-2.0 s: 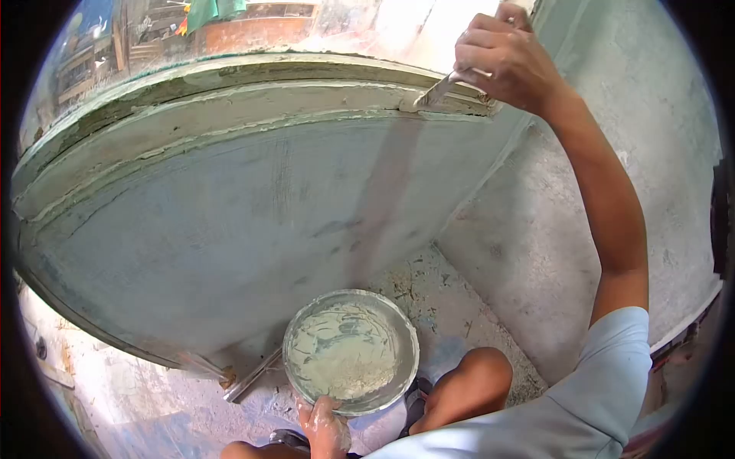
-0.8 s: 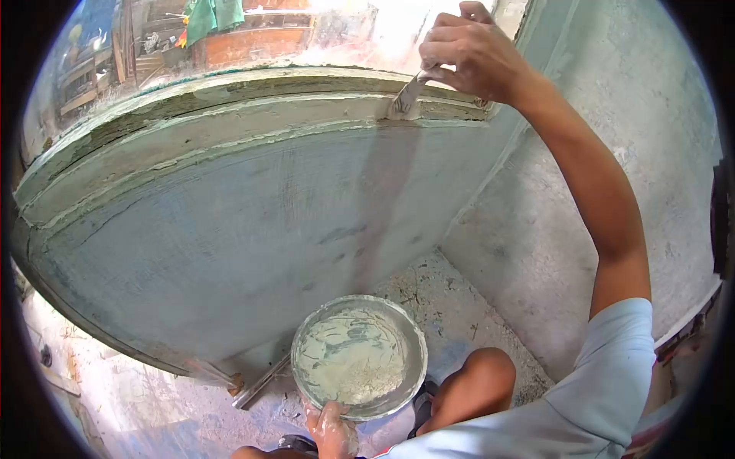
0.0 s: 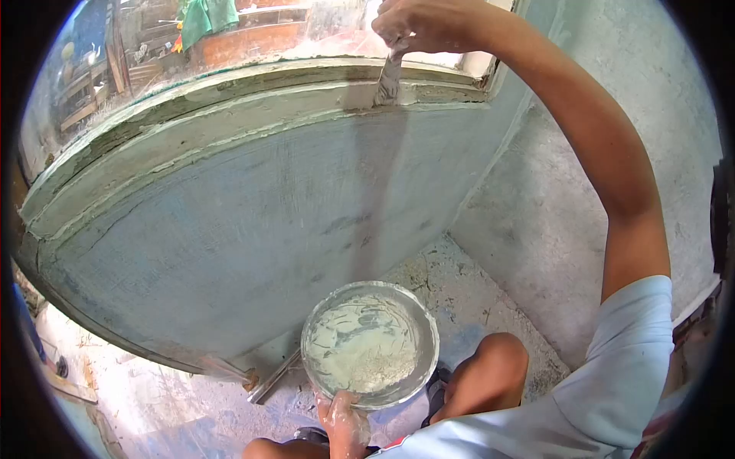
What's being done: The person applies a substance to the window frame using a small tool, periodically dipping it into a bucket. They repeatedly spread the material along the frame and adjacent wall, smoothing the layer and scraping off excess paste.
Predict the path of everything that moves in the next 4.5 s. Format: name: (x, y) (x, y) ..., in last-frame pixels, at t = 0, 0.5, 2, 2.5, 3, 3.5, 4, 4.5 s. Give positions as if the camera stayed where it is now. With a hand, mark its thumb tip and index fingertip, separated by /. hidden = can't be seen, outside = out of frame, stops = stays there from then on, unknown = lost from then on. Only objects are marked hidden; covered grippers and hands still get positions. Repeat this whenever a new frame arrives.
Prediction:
metal putty knife: (393, 64) (419, 60) (414, 70) (408, 59) (393, 70) (390, 77) (418, 77) (434, 45)
right hand: (410, 24)/(416, 19) (465, 39)/(473, 37) (437, 56)/(442, 56) (438, 56)/(442, 56) (415, 50)/(422, 50) (403, 58)/(412, 56) (421, 63)/(427, 56) (445, 43)/(452, 36)

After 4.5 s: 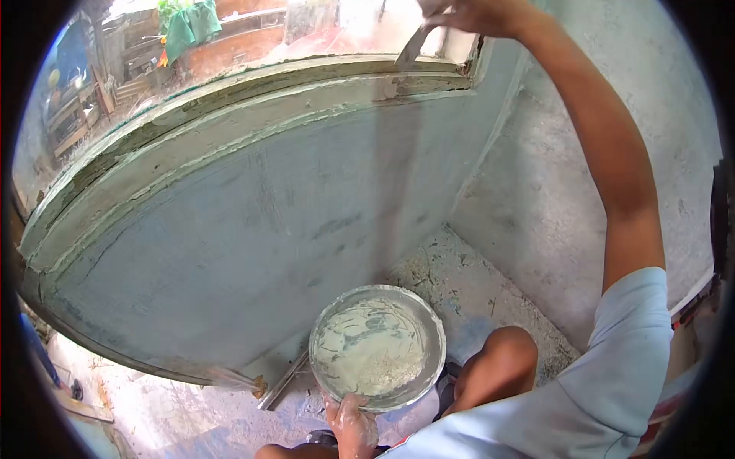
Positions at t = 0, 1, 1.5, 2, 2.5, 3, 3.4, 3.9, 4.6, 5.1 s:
metal putty knife: (423, 33) (336, 100) (428, 90) (278, 119) (395, 91) (237, 129) (354, 97) (209, 146) (209, 144) (266, 124)
right hand: (434, 31)/(441, 22) (351, 96)/(366, 85) (434, 92)/(445, 89) (293, 116)/(307, 98) (400, 90)/(414, 81) (253, 125)/(267, 103) (363, 97)/(379, 87) (227, 135)/(248, 113) (228, 133)/(252, 112) (280, 125)/(296, 99)

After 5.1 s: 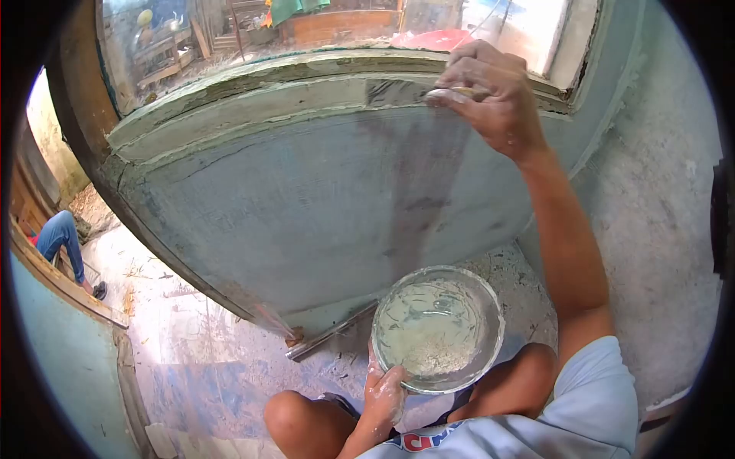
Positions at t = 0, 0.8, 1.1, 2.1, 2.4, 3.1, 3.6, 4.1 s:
metal putty knife: (418, 94) (443, 93) (469, 94) (445, 92) (481, 95) (464, 285) (415, 307) (390, 318)
round metal bowl of paste: (438, 329) (436, 329) (435, 328) (438, 329) (437, 329) (397, 326) (383, 335) (377, 335)
left hand: (407, 375)/(388, 331) (405, 373)/(390, 334) (405, 374)/(391, 333) (406, 374)/(388, 334) (407, 371)/(392, 332) (396, 362)/(365, 339) (378, 371)/(351, 348) (384, 365)/(357, 352)
right hand: (431, 98)/(446, 81) (460, 96)/(467, 87) (487, 96)/(490, 86) (460, 99)/(468, 89) (496, 97)/(498, 91) (470, 297)/(464, 286) (429, 313)/(422, 310) (399, 333)/(388, 314)

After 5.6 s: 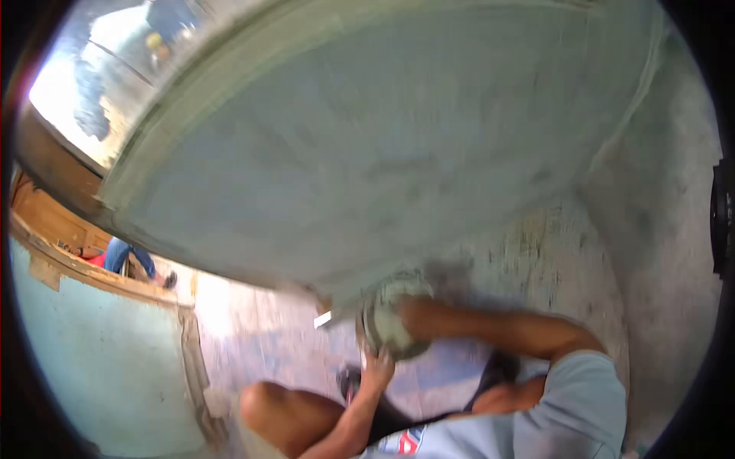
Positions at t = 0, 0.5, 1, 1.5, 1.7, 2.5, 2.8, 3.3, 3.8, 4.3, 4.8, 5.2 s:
metal putty knife: hidden (490, 151) outside outside outside outside outside outside outside outside outside outside
round metal bowl of paste: (397, 314) (360, 314) (369, 308) (378, 314) (374, 311) hidden hidden hidden hidden hidden (367, 324) (366, 325)
left hand: (381, 346)/(358, 330) (335, 349)/(334, 322) (321, 327)/(325, 284) (327, 333)/(334, 289) (326, 332)/(334, 288) unknown
right hand: (408, 325)/(408, 322) (509, 167)/(502, 134) outside outside outside (521, 3)/outside outside (546, 7)/outside outside outside outside outside

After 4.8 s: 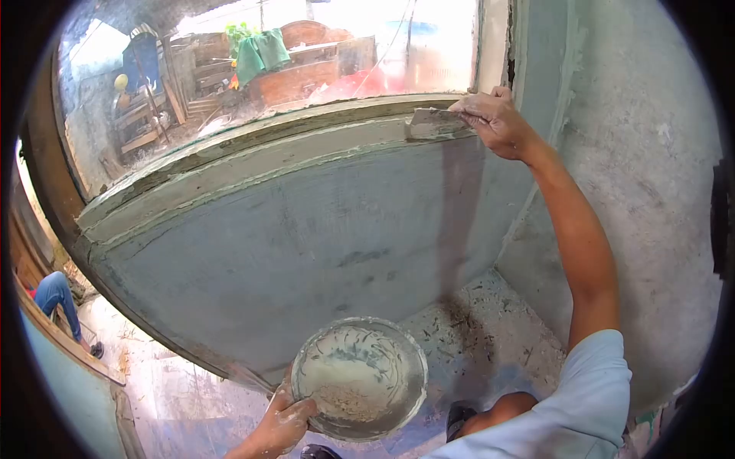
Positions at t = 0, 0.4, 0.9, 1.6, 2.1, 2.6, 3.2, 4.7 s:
metal putty knife: (448, 120) (448, 113) (445, 116) (427, 125) (405, 129) (455, 124) (419, 160) (431, 167)
left hand: (319, 404)/(315, 356) (316, 404)/(311, 353) (319, 403)/(315, 352) (308, 411)/(310, 357) (294, 409)/(306, 354) unknown
right hand: (464, 116)/(452, 111) (464, 112)/(452, 103) (473, 122)/(448, 115) (448, 139)/(434, 125) (421, 141)/(420, 138) (460, 140)/(462, 137) (419, 186)/(418, 158) (433, 184)/(431, 159)

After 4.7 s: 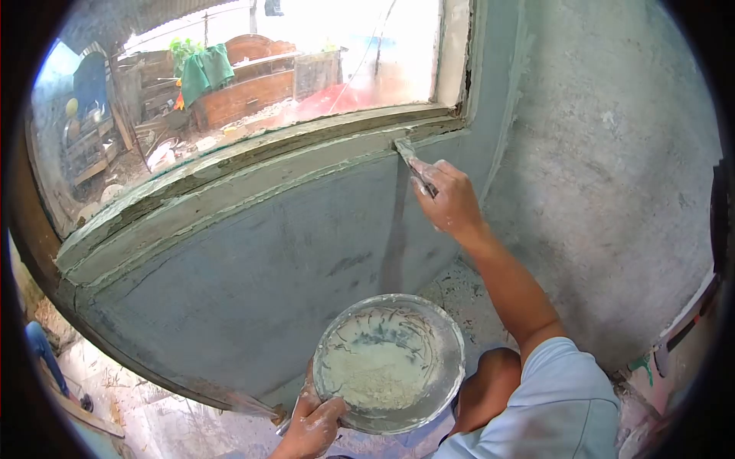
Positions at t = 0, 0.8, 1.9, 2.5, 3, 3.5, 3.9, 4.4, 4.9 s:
metal putty knife: (415, 165) (426, 155) (412, 164) (401, 168) (429, 150) (408, 141) (435, 136) (409, 140) (443, 135)
right hand: (417, 179)/(414, 158) (430, 169)/(427, 149) (413, 179)/(408, 157) (405, 184)/(400, 162) (436, 166)/(432, 142) (432, 148)/(410, 136) (450, 147)/(434, 132) (433, 148)/(411, 138) (459, 143)/(444, 129)

